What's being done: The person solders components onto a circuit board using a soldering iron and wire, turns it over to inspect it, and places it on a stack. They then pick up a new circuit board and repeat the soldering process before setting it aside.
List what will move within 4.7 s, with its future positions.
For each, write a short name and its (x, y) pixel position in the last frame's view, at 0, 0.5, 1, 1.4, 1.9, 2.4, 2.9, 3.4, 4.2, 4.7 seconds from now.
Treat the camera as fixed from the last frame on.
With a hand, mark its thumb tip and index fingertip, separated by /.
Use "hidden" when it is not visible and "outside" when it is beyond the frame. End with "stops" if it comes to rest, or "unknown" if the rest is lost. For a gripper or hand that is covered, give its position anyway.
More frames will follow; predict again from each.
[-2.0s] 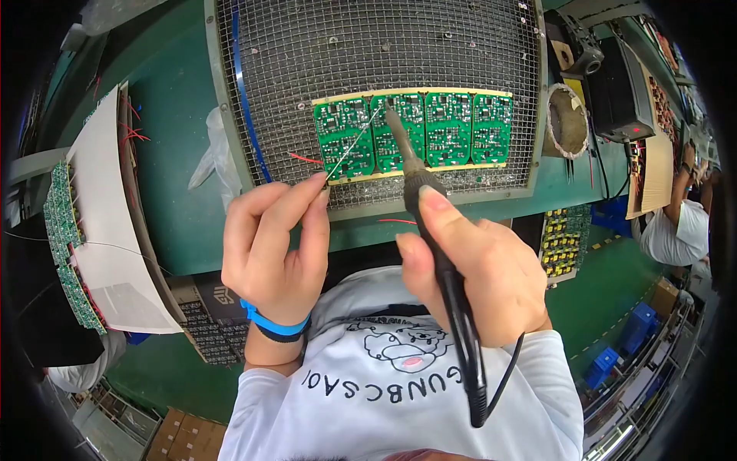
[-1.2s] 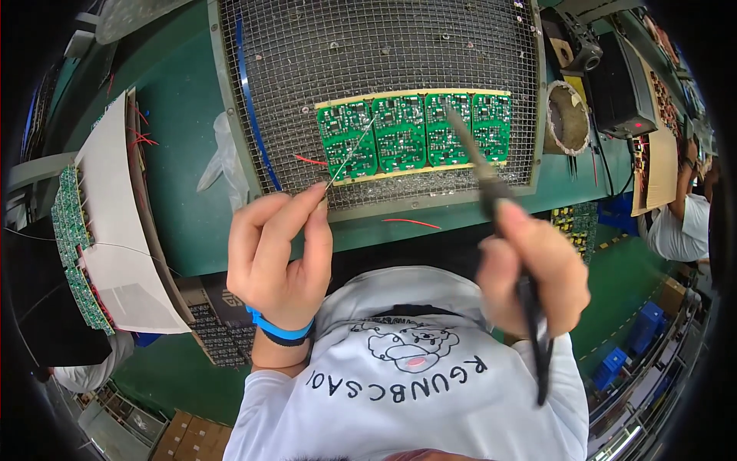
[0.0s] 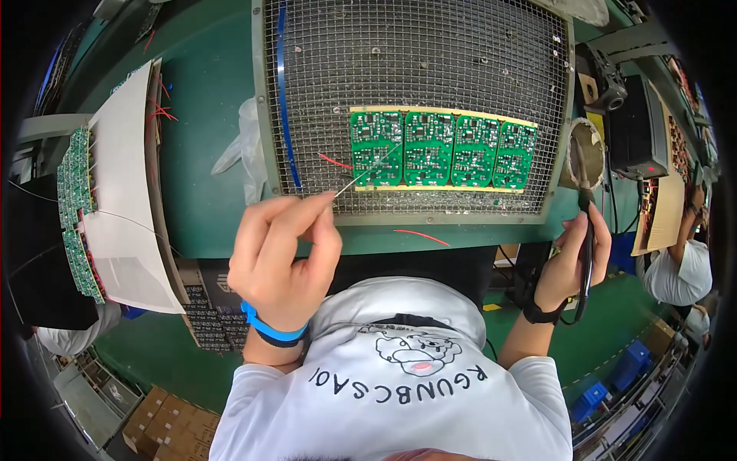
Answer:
black-handled soldering iron: (585, 219) (593, 218) (585, 215) (583, 218) (548, 189) (579, 203) (586, 213) (577, 228) (643, 217) outside
thin solder wire: (363, 175) (360, 149) (334, 166) (322, 185) (321, 187) (319, 190) (313, 211) (295, 198) hidden hidden
green circuit board panel with tan edges: (444, 150) (444, 150) (444, 150) (444, 150) (444, 150) (467, 185) (474, 195) (450, 199) (552, 194) outside
left hand: (319, 211)/(324, 195) (312, 189)/(318, 169) (293, 205)/(294, 187) (279, 217)/(280, 199) (356, 196)/(338, 147) (369, 239)/(345, 184) (370, 250)/(346, 196) (355, 251)/(327, 199) (394, 258)/(387, 209) (316, 246)/(299, 203)
right hand: (584, 219)/(593, 207) (589, 224)/(602, 211) (580, 223)/(594, 207) (578, 225)/(591, 208) (500, 190)/(539, 171) (507, 224)/(571, 209) (506, 240)/(577, 226) (489, 250)/(564, 232) (638, 235)/(636, 185) outside

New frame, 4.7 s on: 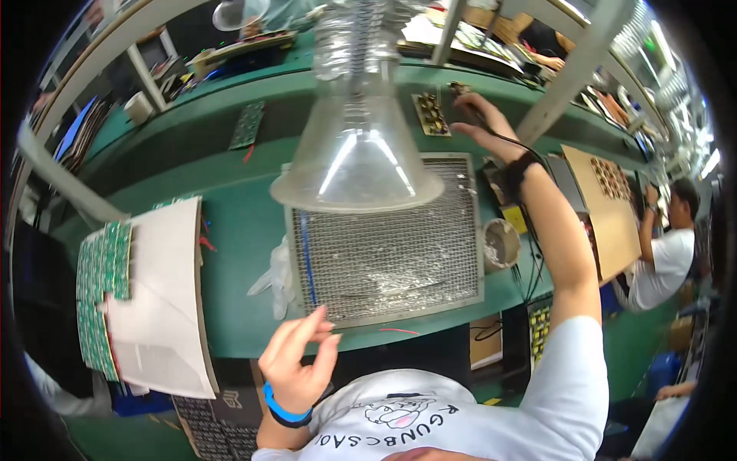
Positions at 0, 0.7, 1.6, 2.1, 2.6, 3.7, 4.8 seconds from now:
black-handled soldering iron: (478, 113) (465, 270) (452, 271) (464, 271) (471, 272) (470, 271) (484, 271)
all-green circuit board panel: (246, 124) (246, 124) (231, 191) (222, 273) (396, 266) (397, 270) (399, 271)
left hand: (332, 335)/(323, 306) (237, 123)/(214, 107) (223, 127)/(204, 114) (223, 329)/(168, 293) (356, 304)/(359, 235) (353, 307)/(362, 236) (399, 325)/(416, 303)
right hand: (461, 120)/(462, 104) (437, 299)/(450, 273) (428, 303)/(442, 278) (434, 301)/(450, 275) (440, 293)/(455, 271) (443, 282)/(452, 272) (449, 297)/(475, 278)

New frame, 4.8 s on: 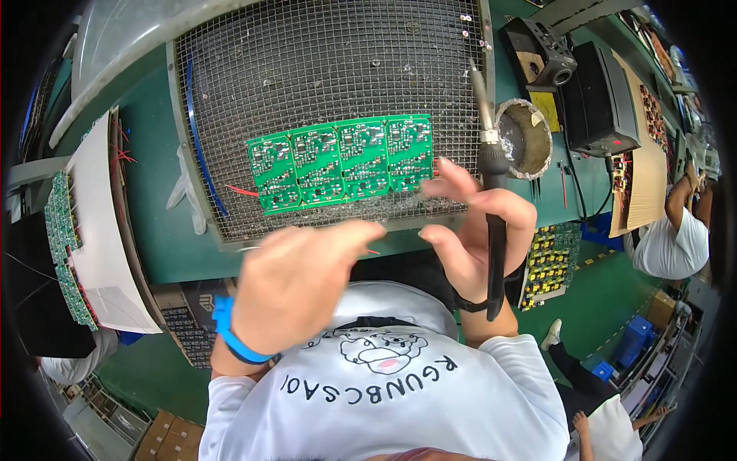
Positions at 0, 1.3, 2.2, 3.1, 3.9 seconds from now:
thin solder wire: hidden (378, 141) (333, 184) (317, 166) (333, 178)
left hand: (339, 251)/(364, 223) (345, 194)/(351, 180) (301, 230)/(305, 220) (288, 213)/(289, 204) (302, 225)/(302, 216)
right hand: (429, 212)/(476, 193) (434, 190)/(466, 184) (436, 192)/(469, 186) stops

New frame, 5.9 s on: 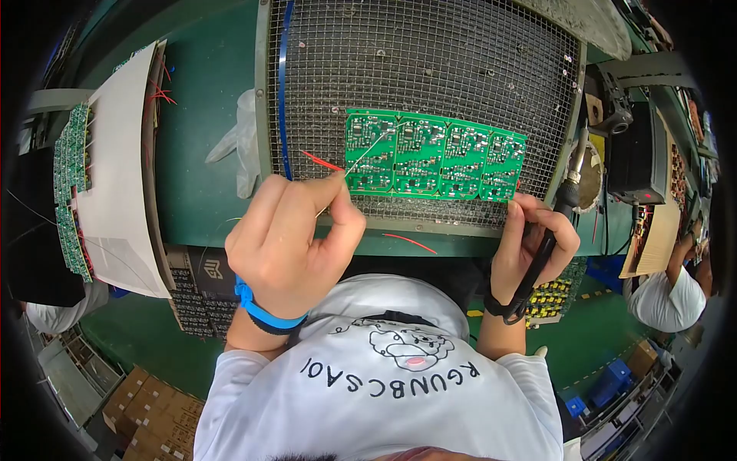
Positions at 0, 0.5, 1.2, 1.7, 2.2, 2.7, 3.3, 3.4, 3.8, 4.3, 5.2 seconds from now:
black-handled soldering iron: (562, 213) (562, 212) (562, 210) (563, 211) (565, 209) (564, 208) (556, 207) (550, 198) (559, 215) (564, 231) (555, 241)
thin solder wire: (366, 152) (370, 168) (359, 182) (326, 168) (321, 151) (330, 174) (317, 94) (340, 133) (341, 148) (331, 145) (318, 136)
all-green circuit board panel: (440, 156) (439, 155) (440, 154) (444, 153) (446, 154) (446, 155) (442, 150) (439, 153) (444, 177) (444, 188) (432, 186)
left hand: (326, 192)/(331, 185) (334, 201)/(339, 196) (321, 218)/(326, 210) (296, 206)/(295, 198) (290, 194)/(288, 186) (294, 210)/(296, 203) (295, 186)/(284, 145) (346, 195)/(337, 151) (356, 228)/(338, 193) (348, 232)/(329, 199) (332, 220)/(313, 185)
right hand: (511, 208)/(542, 211) (511, 206)/(541, 211) (513, 206)/(541, 210) (515, 205)/(544, 208) (516, 207)/(545, 210) (514, 204)/(545, 212) (508, 203)/(539, 199) (503, 200)/(532, 191) (496, 214)/(539, 210) (496, 231)/(543, 234) (484, 237)/(535, 243)

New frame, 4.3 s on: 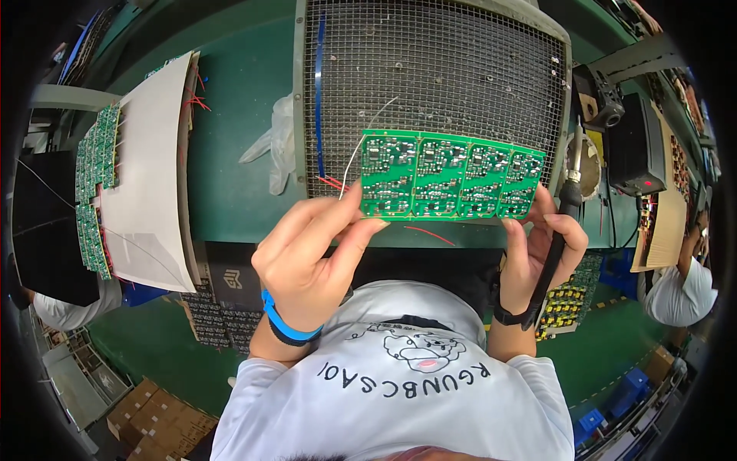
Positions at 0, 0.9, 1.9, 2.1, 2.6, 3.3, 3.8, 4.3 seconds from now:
black-handled soldering iron: (567, 211) (560, 221) (560, 207) (568, 200) (567, 179) (549, 175) (582, 185) (639, 24)
all-green circuit board panel: (456, 176) (456, 177) (465, 173) (471, 170) (463, 163) (462, 171) (525, 166) (551, 96)
green circuit board panel with tan edges: (107, 146) (107, 146) (107, 146) (107, 146) (107, 146) (107, 146) (107, 127) (150, 104)
left hand: (373, 219)/(358, 185) (358, 210)/(342, 176) (363, 207)/(349, 171) (377, 210)/(365, 172) (379, 207)/(367, 168) (357, 212)/(338, 167) (129, 117)/(105, 128) (160, 120)/(144, 104)
right hand: (506, 219)/(548, 215) (495, 224)/(541, 222) (501, 218)/(543, 211) (513, 218)/(556, 205) (523, 210)/(568, 173) (516, 232)/(536, 137) (561, 234)/(571, 148) (604, 9)/outside

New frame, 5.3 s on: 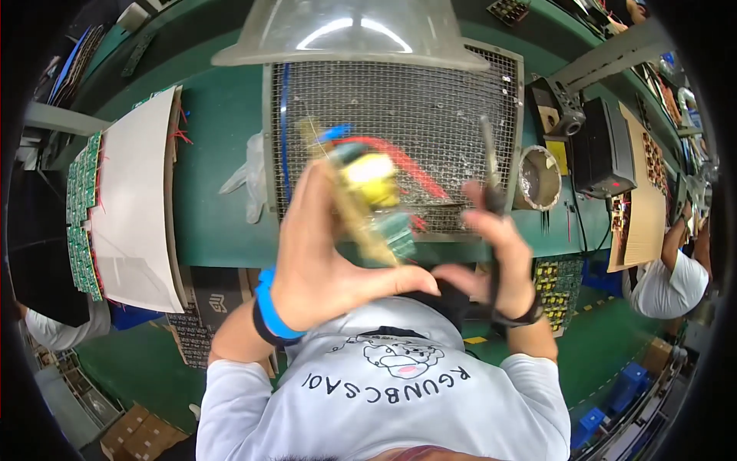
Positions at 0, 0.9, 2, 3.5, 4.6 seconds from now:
black-handled soldering iron: (494, 207) (497, 202) (518, 213) (539, 199) hidden
thin solder wire: hidden hidden (449, 245) (406, 194) (389, 190)
green circuit board panel with tan edges: (363, 196) (394, 176) stops
left hand: (417, 273)/(377, 165) (335, 203)/(314, 153) (410, 262)/(430, 252) (376, 227)/(379, 224) (359, 223)/(361, 218)
right hand: (448, 251)/(464, 212) (457, 212)/(476, 186) (481, 232)/(515, 217) (510, 217)/(538, 204) unknown

